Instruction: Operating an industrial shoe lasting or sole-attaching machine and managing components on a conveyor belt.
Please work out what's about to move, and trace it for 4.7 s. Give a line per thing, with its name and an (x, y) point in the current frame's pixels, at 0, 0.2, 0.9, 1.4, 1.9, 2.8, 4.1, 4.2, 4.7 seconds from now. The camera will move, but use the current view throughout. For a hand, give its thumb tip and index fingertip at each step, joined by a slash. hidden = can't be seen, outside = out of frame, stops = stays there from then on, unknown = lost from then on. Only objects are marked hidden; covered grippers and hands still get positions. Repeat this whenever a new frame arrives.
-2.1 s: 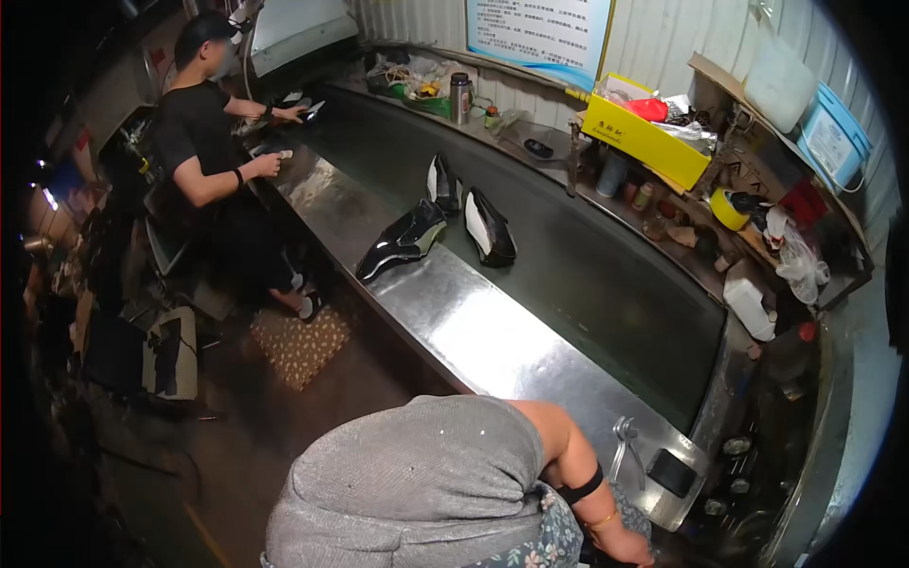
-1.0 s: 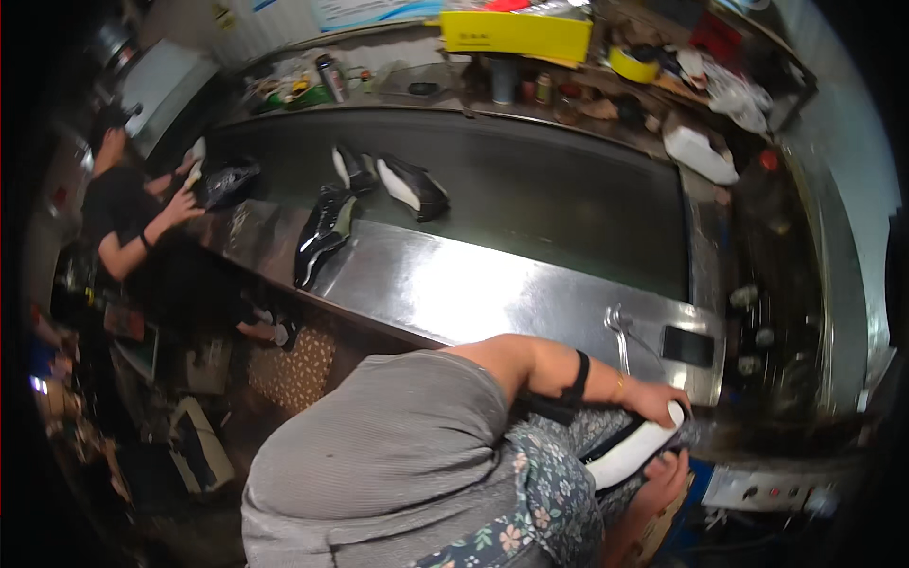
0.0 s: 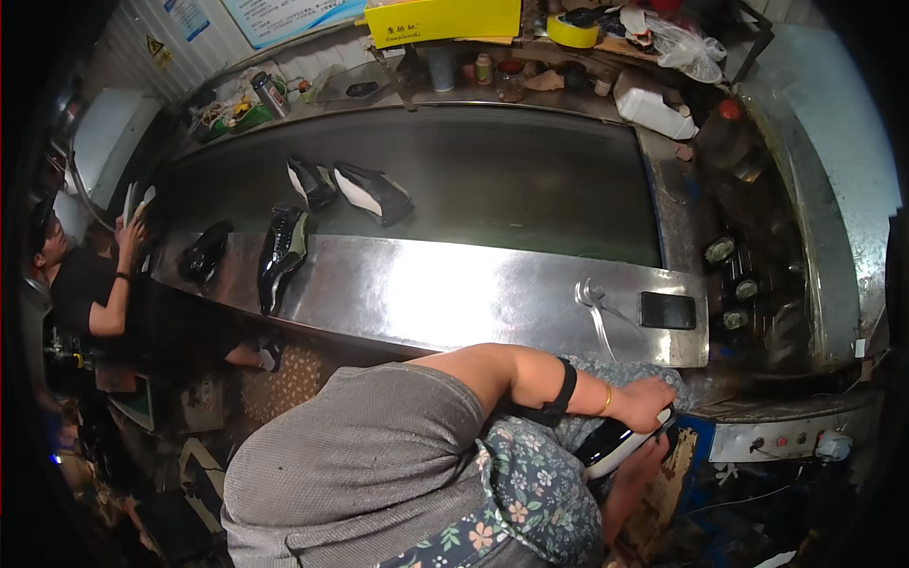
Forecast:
black glossy loafer on a last: (622, 442) (624, 437) (608, 431) (595, 427) (612, 401) (606, 409) (572, 281) stops
black glossy loafer on a last: hidden hidden (773, 548) (773, 548) (773, 548) (773, 548) outside (767, 504) (621, 440)
left hand: (654, 422)/(670, 399) (654, 420)/(669, 396) (638, 412)/(653, 395) (644, 412)/(657, 392) (655, 360)/(642, 377) (678, 366)/(664, 373) (568, 355)/(575, 325) (628, 379)/(627, 377) (642, 419)/(638, 407)
right hand: (655, 441)/(664, 434) (651, 440)/(663, 434) (619, 459)/(620, 451) (628, 420)/(634, 422) (649, 409)/(656, 403) (692, 384)/(676, 378) (751, 563)/outside (724, 513)/(760, 517) (652, 440)/(648, 412)

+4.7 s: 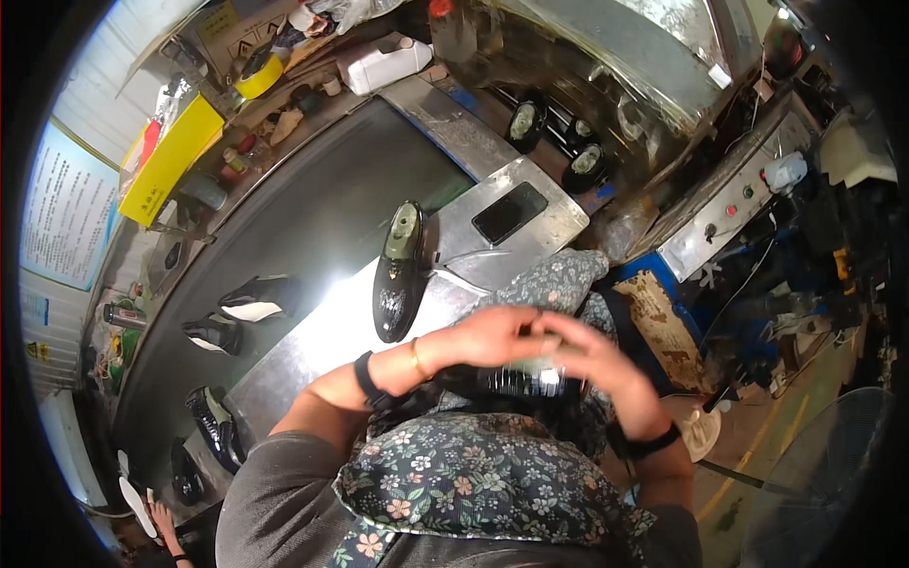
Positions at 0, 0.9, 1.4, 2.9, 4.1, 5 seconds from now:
black glossy loafer on a last: (401, 270) (401, 270) (401, 270) (401, 270) (390, 251) (822, 309)
black glossy loafer on a last: (523, 375) (551, 145) stops
black smartphone: (508, 213) (490, 222) (504, 223) (334, 93) hidden hidden
left hand: (542, 332)/(537, 321) (375, 293)/(364, 271) (380, 287)/(367, 267) (373, 298)/(363, 278) (410, 252)/(380, 224) (484, 320)/(490, 312)
right hand: (569, 340)/(550, 317) (536, 243)/(506, 200) (516, 219)/(529, 190) (356, 94)/(355, 97) (552, 303)/(547, 293) (777, 354)/(813, 328)

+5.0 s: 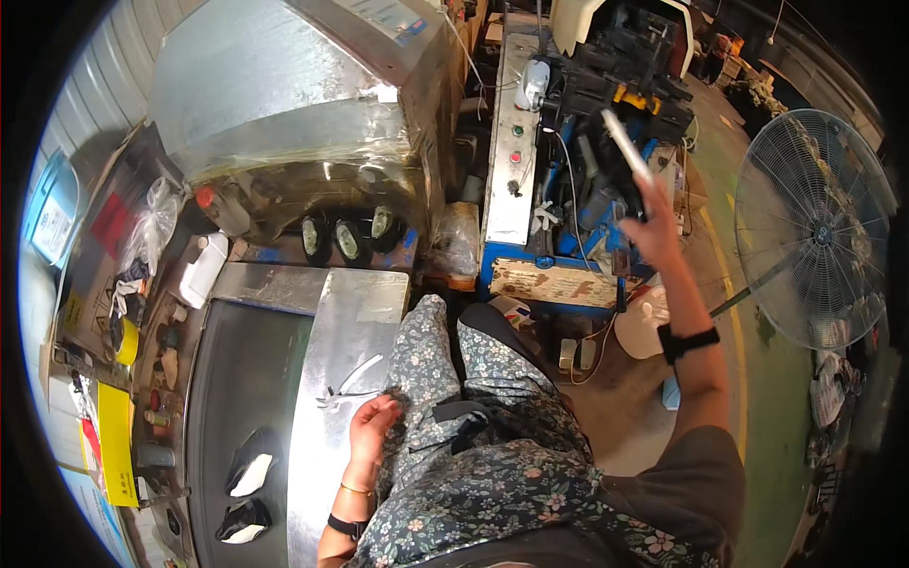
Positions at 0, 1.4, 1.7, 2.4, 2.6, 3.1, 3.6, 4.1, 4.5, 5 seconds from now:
black glossy loafer on a last: (622, 159) (644, 130) stops
black glossy loafer on a last: (250, 463) (258, 457) (260, 455) (427, 384) (443, 397) (452, 390) (443, 403) (445, 397) (426, 394) (409, 396)
left hand: (390, 408)/(392, 398) (266, 446)/(246, 440) (255, 468)/(221, 454) (389, 385)/(396, 376) (403, 337)/(428, 343) (414, 341)/(426, 339) (419, 365)/(406, 346) (423, 360)/(413, 337) (402, 389)/(391, 380) (395, 379)/(382, 379)
right hand: (627, 224)/(636, 176) (642, 148)/(651, 130) (533, 286)/(531, 273) (403, 362)/(398, 317) (426, 392)/(421, 350) (429, 371)/(424, 346) (458, 353)/(446, 379) (444, 377)/(445, 370) (429, 366)/(425, 354) (409, 373)/(419, 347)

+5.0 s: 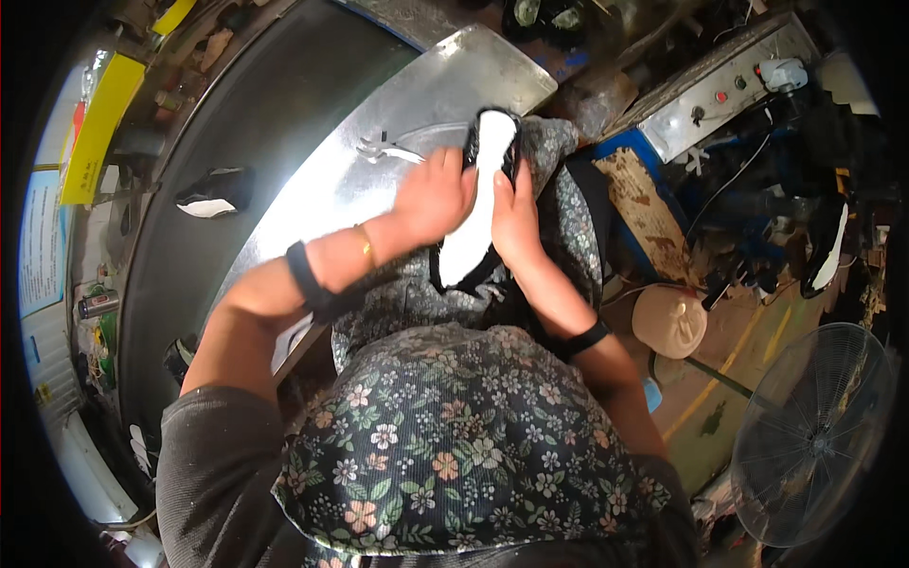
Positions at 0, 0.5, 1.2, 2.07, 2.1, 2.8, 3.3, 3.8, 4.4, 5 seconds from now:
black glossy loafer on a last: (825, 247) (825, 247) (825, 247) (616, 157) (558, 165) (441, 6) outside stops
black glossy loafer on a last: (477, 202) (485, 212) (416, 172) (381, 149) (381, 149) (370, 140) (410, 108) (834, 231) (828, 230) (835, 209)
black glossy loafer on a last: (213, 193) (213, 193) (213, 193) (213, 193) (213, 193) (213, 193) (213, 193) (213, 193) (213, 193) (233, 129)
left hand: (473, 172)/(456, 161) (485, 103)/(483, 127) (409, 177)/(396, 156) (517, 114)/(537, 105) (513, 123)/(527, 123) (370, 184)/(343, 152) (410, 105)/(419, 103) (429, 206)/(436, 184) (456, 213)/(464, 193) (296, 107)/(276, 123)
right hand: (492, 177)/(519, 159) (537, 110)/(518, 132) (582, 107)/(586, 84) (570, 248)/(673, 187) (581, 252)/(652, 178) (458, 4)/outside (440, 156)/(465, 105) (802, 251)/(832, 240) (795, 230)/(820, 227) (814, 222)/(837, 206)

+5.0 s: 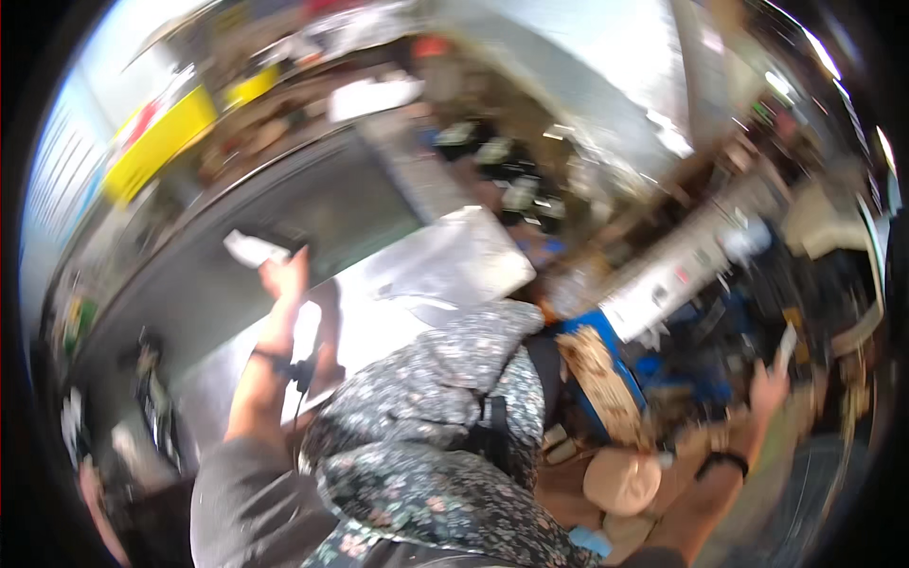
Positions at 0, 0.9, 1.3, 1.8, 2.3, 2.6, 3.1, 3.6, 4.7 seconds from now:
black glossy loafer on a last: (266, 248) (327, 243) (527, 396) (464, 422) (470, 389) (460, 394) (465, 394) (455, 387) (446, 381)
left hand: (317, 250)/(297, 254) (304, 228)/(310, 230) (419, 323)/(432, 325) (483, 329)/(493, 345) (491, 345)/(490, 322) (476, 358)/(478, 336) (490, 358)/(494, 336) (432, 368)/(442, 351) (477, 302)/(464, 314)
right hand: (757, 366)/(781, 343) (498, 354)/(504, 334) (477, 403)/(538, 361) (478, 380)/(488, 371) (496, 380)/(486, 384) (505, 372)/(465, 376) (482, 387)/(490, 373) (476, 377)/(486, 358) (488, 298)/(489, 304)

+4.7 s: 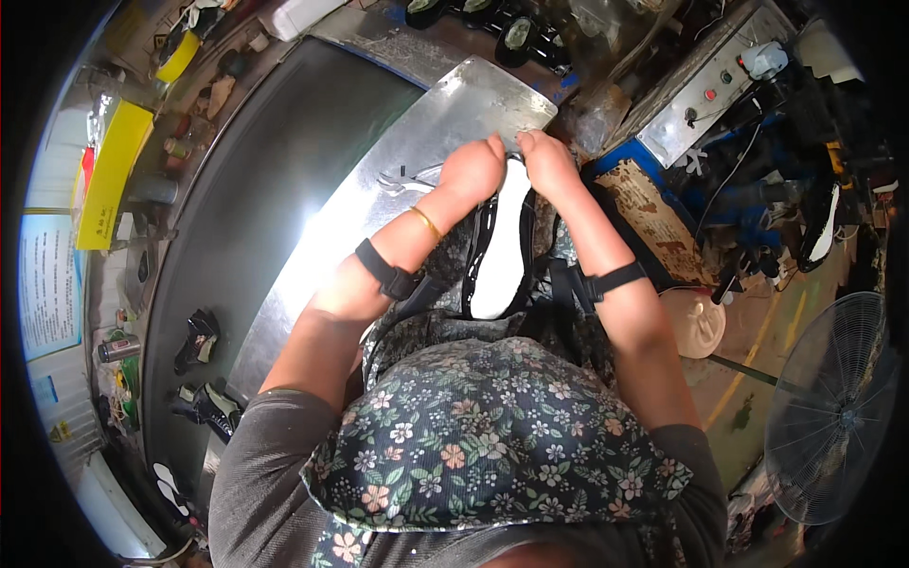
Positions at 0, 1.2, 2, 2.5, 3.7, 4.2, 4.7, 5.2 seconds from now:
black glossy loafer on a last: (818, 230) (818, 182) (511, 291) (484, 43) (462, 28) stops
black glossy loafer on a last: (500, 239) (389, 203) (389, 203) (399, 189) (828, 211) (814, 181) hidden hidden
black glossy loafer on a last: (196, 341) (196, 341) (196, 341) (196, 341) (196, 341) (196, 341) (196, 341) (181, 266)
left hand: (515, 139)/(502, 157) (440, 292)/(444, 263) (529, 257)/(529, 241) (409, 173)/(382, 153) (495, 236)/(500, 224) (436, 221)/(435, 215) (225, 334)/(211, 335) (226, 296)/(208, 311)
right hand: (525, 133)/(527, 142) (798, 200)/(825, 197) (552, 280)/(527, 245) (485, 72)/(497, 53) (799, 221)/(823, 209) (805, 204)/(821, 190) unknown

